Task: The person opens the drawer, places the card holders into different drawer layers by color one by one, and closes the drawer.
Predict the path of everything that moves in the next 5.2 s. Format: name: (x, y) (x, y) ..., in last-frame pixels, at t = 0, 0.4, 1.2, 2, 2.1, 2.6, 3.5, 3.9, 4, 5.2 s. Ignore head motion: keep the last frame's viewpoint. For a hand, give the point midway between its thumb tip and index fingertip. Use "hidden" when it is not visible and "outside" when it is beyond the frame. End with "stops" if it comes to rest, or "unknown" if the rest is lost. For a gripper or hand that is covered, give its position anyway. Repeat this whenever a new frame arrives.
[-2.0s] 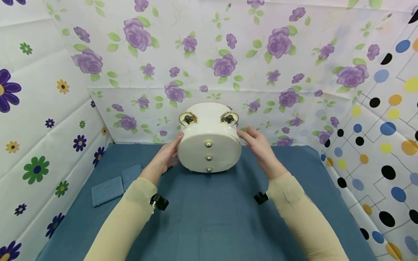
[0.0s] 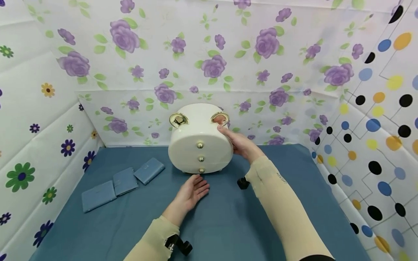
cream drawer with gold knob: (201, 169) (201, 168) (201, 168) (201, 169) (202, 170) (202, 173) (202, 177) stops
left hand: (198, 174) (202, 170) (202, 169) (202, 171) (202, 172) (203, 178) (205, 186) (204, 186) (204, 186) (202, 190)

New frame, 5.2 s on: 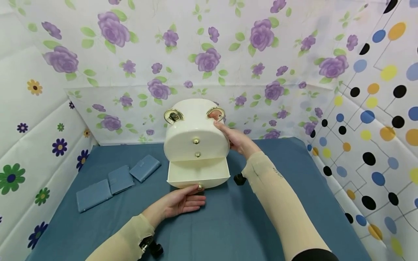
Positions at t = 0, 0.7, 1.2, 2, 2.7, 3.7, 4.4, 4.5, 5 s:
left hand: (199, 186) (198, 192) (189, 194) (168, 179) (152, 164) (148, 153) (149, 160) (149, 160) (149, 164)

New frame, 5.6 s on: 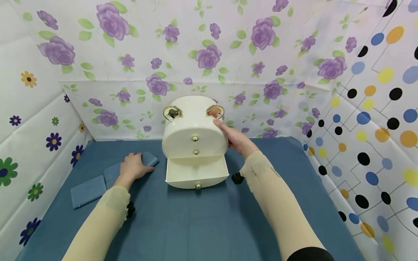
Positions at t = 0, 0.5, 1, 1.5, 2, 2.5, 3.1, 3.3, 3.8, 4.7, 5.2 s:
blue card holder: (146, 161) (147, 160) (148, 156) (151, 155) (152, 159) (153, 161) (157, 165) (166, 164) (187, 167) (188, 168) (191, 169)
left hand: (147, 160) (147, 159) (148, 154) (152, 153) (153, 157) (155, 160) (162, 164) (170, 163) (189, 167) (189, 167) (192, 168)

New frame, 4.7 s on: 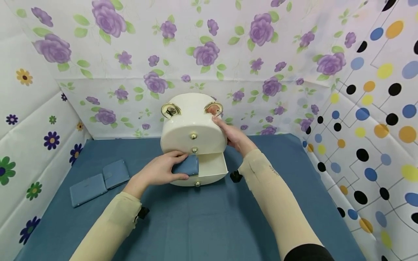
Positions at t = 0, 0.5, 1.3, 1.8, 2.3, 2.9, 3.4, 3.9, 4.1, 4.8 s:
blue card holder: (186, 166) (189, 167) (194, 169) stops
left hand: (188, 164) (191, 166) (192, 167) (192, 168) (190, 168) (174, 162) (150, 157) (130, 161) (127, 164) (121, 168)

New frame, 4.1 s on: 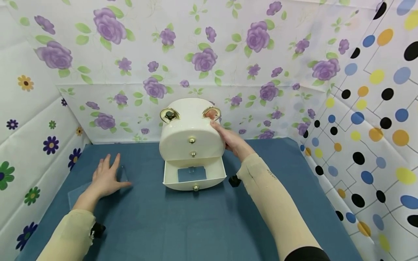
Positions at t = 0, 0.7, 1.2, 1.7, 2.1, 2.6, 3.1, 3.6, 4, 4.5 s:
blue card holder: (121, 175) (119, 176) (118, 176) (119, 176) (118, 176) (117, 176) (117, 177) (119, 175) (122, 173) (125, 168)
left hand: (126, 168) (120, 172) (120, 175) (118, 176) (119, 176) (119, 176) (119, 176) (121, 173) (127, 169) (128, 165)

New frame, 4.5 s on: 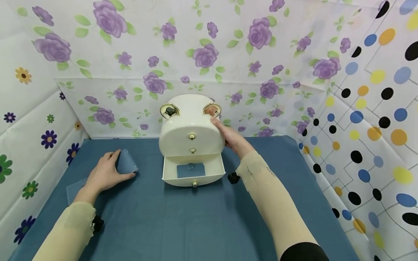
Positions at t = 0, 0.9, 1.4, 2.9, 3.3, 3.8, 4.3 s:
blue card holder: (125, 163) (129, 160) (136, 159) (175, 168) (188, 169) (198, 169) (199, 166)
left hand: (127, 161) (132, 156) (138, 157) (177, 167) (191, 168) (199, 169) (200, 168)

